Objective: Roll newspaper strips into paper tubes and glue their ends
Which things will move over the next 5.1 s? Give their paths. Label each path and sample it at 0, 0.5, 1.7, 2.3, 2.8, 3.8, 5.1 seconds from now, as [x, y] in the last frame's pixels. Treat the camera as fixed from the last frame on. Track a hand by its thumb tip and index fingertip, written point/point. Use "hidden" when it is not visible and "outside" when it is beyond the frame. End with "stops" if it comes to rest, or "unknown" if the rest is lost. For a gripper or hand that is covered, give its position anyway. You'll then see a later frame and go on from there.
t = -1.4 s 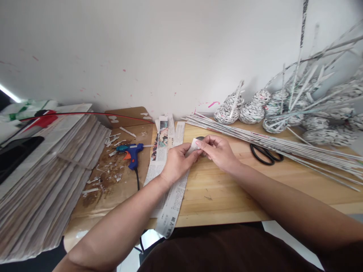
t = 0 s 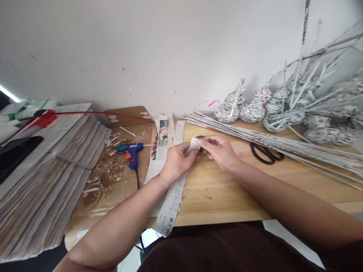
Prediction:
left hand: [198, 151]/[197, 155] [200, 150]/[196, 156] [200, 155]/[199, 155] [201, 149]/[200, 155] [205, 154]/[199, 160] [206, 154]/[206, 159] [208, 158]/[209, 160]
right hand: [197, 140]/[199, 146] [197, 139]/[200, 147] [197, 141]/[202, 146] [194, 147]/[196, 147] [195, 145]/[201, 149] [195, 147]/[199, 149] [197, 144]/[200, 149]

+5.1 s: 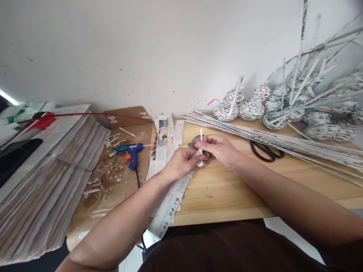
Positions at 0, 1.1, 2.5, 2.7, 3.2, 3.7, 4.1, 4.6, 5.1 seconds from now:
newspaper strip rolled into a tube: [176, 189] [176, 189] [178, 186] [178, 186] [179, 184] [180, 184] [182, 184] [183, 183] [186, 183]
left hand: [208, 157]/[209, 159] [208, 158]/[208, 162] [208, 159]/[209, 164] [209, 159]/[209, 164] [208, 160]/[209, 166] [210, 161]/[209, 167] [210, 162]/[209, 169] [210, 162]/[209, 169] [211, 164]/[209, 172]
right hand: [196, 143]/[199, 148] [198, 143]/[193, 145] [199, 139]/[201, 145] [198, 142]/[199, 147] [199, 140]/[199, 145] stops

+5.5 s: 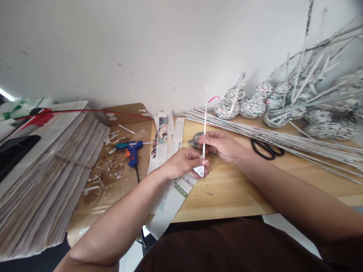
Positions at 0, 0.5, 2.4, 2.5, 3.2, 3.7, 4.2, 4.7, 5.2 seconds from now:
newspaper strip rolled into a tube: [187, 181] [189, 180] [195, 172] [196, 171] [199, 168] [201, 168] [204, 169] [203, 164] [206, 163]
left hand: [212, 163]/[211, 168] [212, 164]/[211, 170] [208, 153]/[210, 157] [208, 154]/[210, 158] [208, 156]/[210, 161] [211, 160]/[211, 164] [214, 165]/[213, 169] [212, 162]/[212, 166] [213, 166]/[213, 171]
right hand: [200, 137]/[200, 143] [201, 137]/[203, 142] [203, 142]/[201, 145] [201, 138]/[204, 148] [206, 131]/[196, 133] [201, 140]/[197, 146] [204, 133]/[206, 139] [201, 140]/[197, 144] [205, 133]/[205, 140]

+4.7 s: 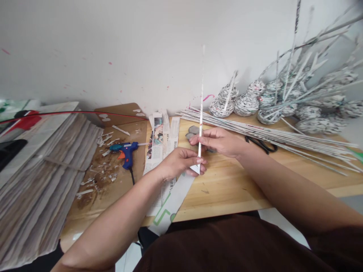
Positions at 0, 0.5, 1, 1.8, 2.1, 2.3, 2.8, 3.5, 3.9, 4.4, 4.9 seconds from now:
newspaper strip rolled into a tube: [199, 163] [201, 161] [201, 154] [202, 150] [202, 149] [203, 149] [205, 148] [158, 170] [148, 170] [142, 144] [149, 137]
left hand: [207, 160]/[207, 165] [208, 165]/[208, 170] [208, 164]/[209, 167] [208, 166]/[208, 169] [208, 168]/[209, 170] [208, 173]/[210, 173] [212, 175]/[211, 177] [188, 213]/[190, 207] [205, 259]/[205, 243] [202, 266]/[205, 242] [201, 266]/[204, 247]
right hand: [196, 139]/[192, 143] [199, 132]/[200, 139] [198, 140]/[194, 143] [200, 135]/[198, 140] [199, 139]/[199, 144] [202, 128]/[197, 134] [196, 142]/[193, 142] [194, 139]/[191, 124] [168, 235]/[155, 224] [168, 256]/[171, 237] [173, 259]/[180, 229]

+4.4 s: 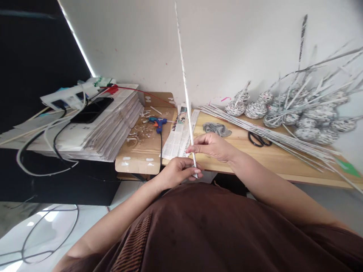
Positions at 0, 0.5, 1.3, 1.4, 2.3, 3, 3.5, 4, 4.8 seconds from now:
newspaper strip rolled into a tube: [188, 102] [193, 98] [205, 94] [209, 94] [210, 93] [226, 88] [238, 87] [258, 98] [244, 153]
left hand: [201, 170]/[203, 171] [200, 172]/[202, 173] [201, 172]/[203, 172] [201, 174]/[204, 172] [199, 173]/[202, 171] [198, 173]/[202, 171] [196, 172]/[200, 170] [192, 169]/[191, 165] [169, 149]/[167, 147]
right hand: [189, 150]/[188, 152] [192, 149]/[194, 147] [195, 150]/[191, 149] [196, 147]/[197, 145] [195, 150]/[192, 147] [197, 152]/[196, 147] [199, 155]/[196, 148] [198, 155]/[201, 151] [199, 152]/[200, 152]

